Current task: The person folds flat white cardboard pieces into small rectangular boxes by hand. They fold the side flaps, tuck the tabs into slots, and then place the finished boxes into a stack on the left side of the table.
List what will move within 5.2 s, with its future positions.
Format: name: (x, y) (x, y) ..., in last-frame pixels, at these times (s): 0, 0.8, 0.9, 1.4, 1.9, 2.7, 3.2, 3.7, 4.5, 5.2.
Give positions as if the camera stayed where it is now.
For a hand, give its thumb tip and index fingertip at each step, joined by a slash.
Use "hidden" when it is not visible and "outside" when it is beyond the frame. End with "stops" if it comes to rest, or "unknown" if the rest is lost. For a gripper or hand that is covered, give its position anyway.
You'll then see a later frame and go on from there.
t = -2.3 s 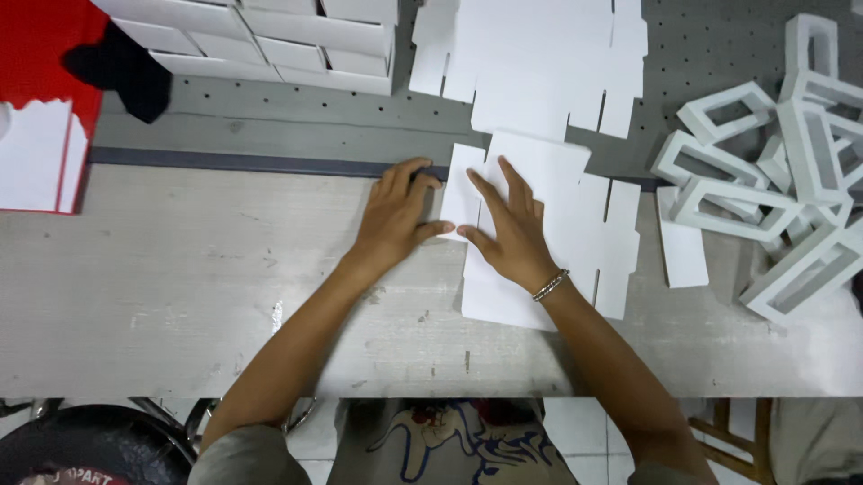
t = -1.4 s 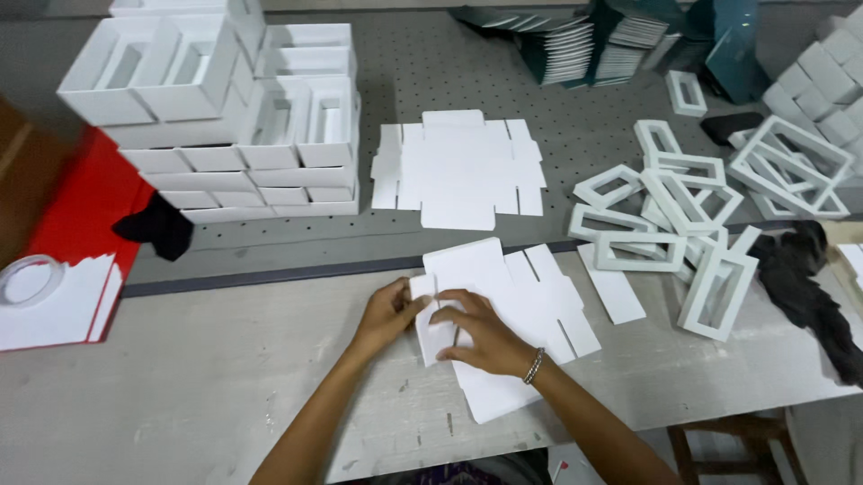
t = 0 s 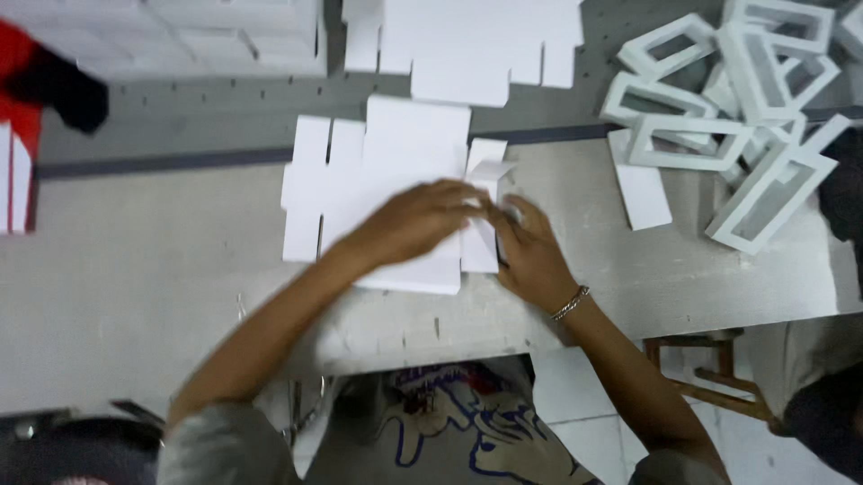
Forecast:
white cardboard box blank: (407, 195) (411, 196) (411, 196) (405, 207) (420, 199) (407, 201) (441, 156) (472, 178) stops
left hand: (471, 231)/(488, 220) (453, 246)/(457, 216) (454, 247)/(466, 224) (443, 265)/(455, 220) (295, 185)/(279, 139) (356, 282)/(307, 256) (383, 243)/(400, 241) (410, 247)/(439, 241) (437, 211)/(453, 191) (471, 327)/(478, 205)
right hand: (492, 264)/(486, 214) (487, 215)/(515, 173) (485, 214)/(511, 170) (477, 218)/(485, 178) (513, 177)/(530, 160) (439, 257)/(429, 250) (492, 237)/(478, 228) (526, 273)/(516, 244) (509, 218)/(513, 176) (440, 297)/(473, 185)

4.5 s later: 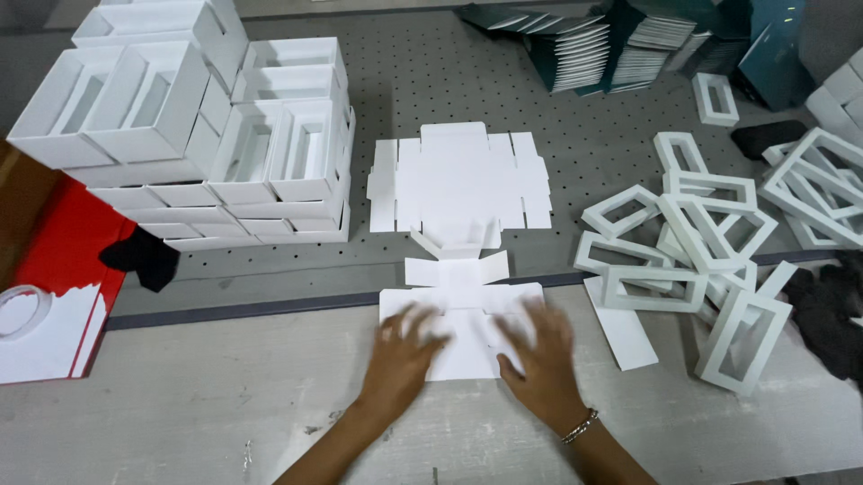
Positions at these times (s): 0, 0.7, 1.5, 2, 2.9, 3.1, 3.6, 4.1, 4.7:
white cardboard box blank: (462, 323) (459, 325) (459, 306) (436, 300) (440, 300) (443, 293) (443, 288) (441, 281) (452, 280)
left hand: (433, 354)/(446, 336) (470, 476)/(465, 350) (415, 373)/(446, 389) (423, 405)/(435, 380) (444, 406)/(453, 359) (443, 398)/(454, 352) (446, 356)/(437, 307) (427, 378)/(440, 365) (431, 383)/(446, 384)
right hand: (499, 359)/(497, 322) (439, 441)/(460, 332) (525, 373)/(519, 376) (470, 403)/(463, 378) (439, 418)/(452, 353) (437, 447)/(453, 344) (450, 344)/(442, 322) (470, 376)/(460, 369) (476, 385)/(469, 392)

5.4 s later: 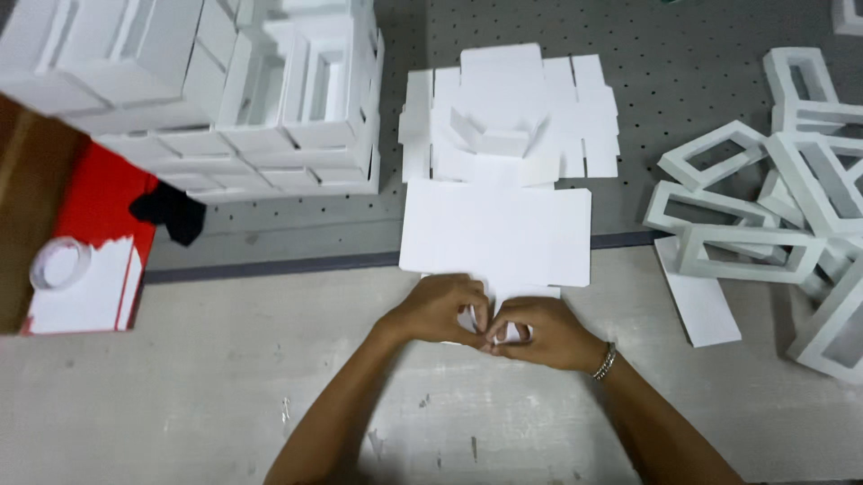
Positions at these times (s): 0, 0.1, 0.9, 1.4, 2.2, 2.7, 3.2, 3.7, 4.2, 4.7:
left hand: (482, 352)/(477, 331) (482, 352)/(476, 331) (485, 343)/(457, 325) (463, 286)/(427, 305) (463, 279)/(431, 302) (459, 280)/(430, 301) (462, 280)/(432, 298) (463, 280)/(421, 289) (464, 282)/(421, 291) (464, 286)/(421, 296)
right hand: (489, 352)/(488, 335) (490, 350)/(489, 334) (493, 324)/(493, 318) (551, 271)/(577, 292) (565, 275)/(585, 298) (560, 272)/(582, 296) (560, 271)/(581, 294) (563, 276)/(585, 299) (558, 284)/(582, 306) (566, 278)/(578, 305)

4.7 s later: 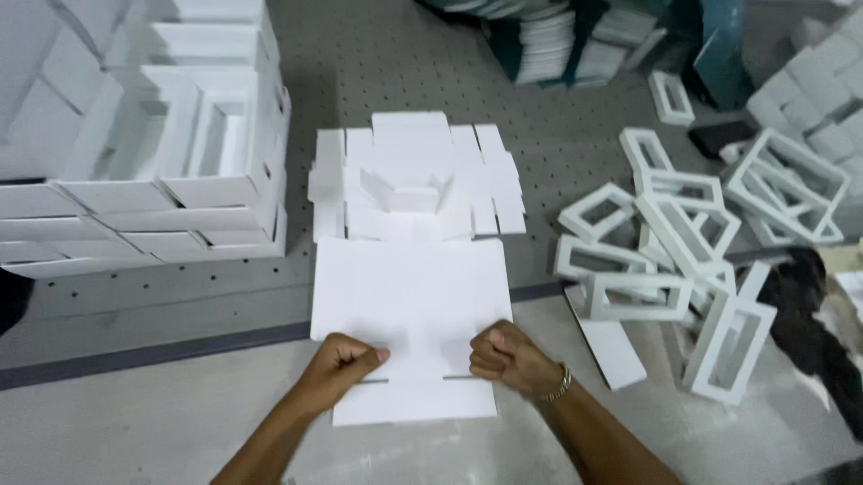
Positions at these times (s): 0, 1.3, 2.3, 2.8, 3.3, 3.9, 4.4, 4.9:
white cardboard box blank: (411, 290) (410, 272) (408, 287) (407, 292) (375, 280) (391, 300) (392, 293) (398, 314)
left hand: (388, 353)/(340, 370) (380, 340)/(380, 347) (351, 323)/(316, 356) (375, 348)/(344, 380) (391, 351)/(370, 381) (376, 381)/(381, 377) (390, 378)/(395, 354) (408, 388)/(402, 373)
right hand: (493, 334)/(507, 360) (460, 297)/(481, 327) (472, 317)/(487, 340) (459, 378)/(467, 364) (410, 417)/(406, 373) (424, 360)/(425, 347) (409, 387)/(409, 347) (432, 374)/(427, 364)

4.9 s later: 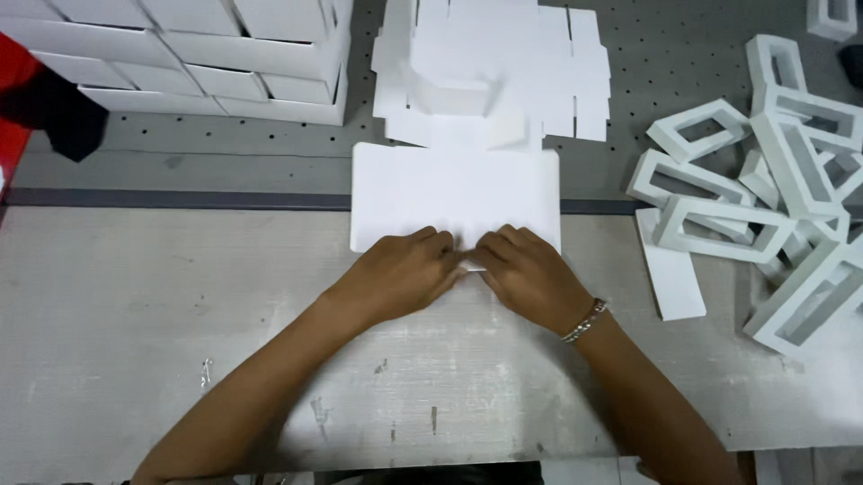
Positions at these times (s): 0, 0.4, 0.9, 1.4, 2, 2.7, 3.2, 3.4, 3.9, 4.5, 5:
white cardboard box blank: (456, 199) (459, 190) (461, 185) (463, 192) (491, 212) (482, 253) (491, 246) (492, 253) (493, 248) (473, 269) (421, 158)
left hand: (456, 272)/(451, 259) (451, 230)/(461, 208) (486, 279)/(470, 198) (464, 244)/(470, 202) (437, 285)/(445, 261) (401, 294)/(408, 278) (408, 264)/(393, 258) (411, 256)/(392, 249) (422, 247)/(392, 222) (412, 234)/(393, 215) (403, 231)/(397, 232)
right hand: (480, 267)/(476, 257) (474, 237)/(475, 213) (454, 278)/(470, 186) (502, 219)/(510, 183) (456, 284)/(438, 272) (431, 299)/(421, 273) (434, 262)/(443, 271) (430, 249)/(448, 261) (424, 239)/(440, 190) (413, 301)/(422, 272) (488, 275)/(500, 223)

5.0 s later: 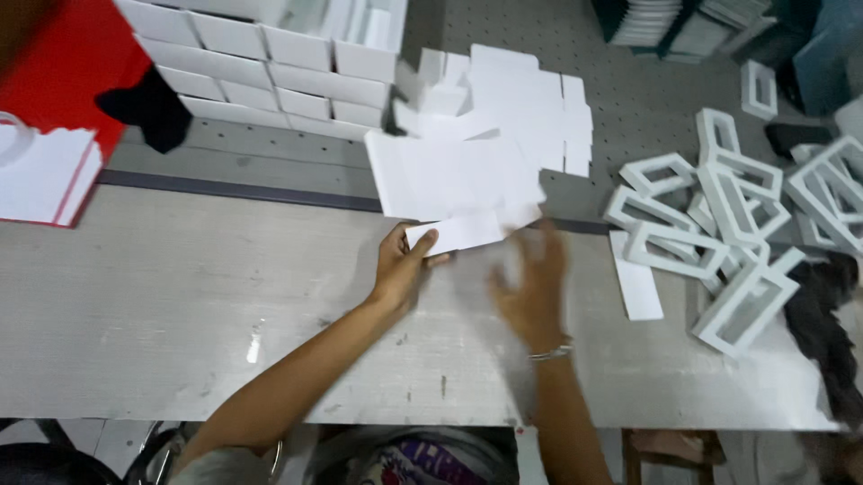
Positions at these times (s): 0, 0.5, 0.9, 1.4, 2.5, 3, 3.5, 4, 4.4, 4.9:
white cardboard box blank: (452, 172) (454, 236) (444, 274) (440, 274) (454, 267) (449, 263) (446, 268) (441, 274) (439, 279) (448, 278)
left hand: (433, 228)/(426, 230) (492, 297)/(480, 298) (513, 349)/(525, 336) (487, 298)/(489, 271) (390, 336)/(389, 267) (383, 295)/(381, 277) (368, 264)/(377, 235) (368, 279)/(360, 241) (375, 339)/(385, 299) (369, 322)/(393, 298)
right hand: (498, 267)/(511, 224) (498, 305)/(488, 293) (514, 329)/(502, 306) (504, 293)/(525, 249) (522, 311)/(522, 295) (523, 286)/(521, 273) (546, 292)/(549, 273) (490, 358)/(486, 298) (504, 317)/(486, 302) (511, 302)/(509, 300)

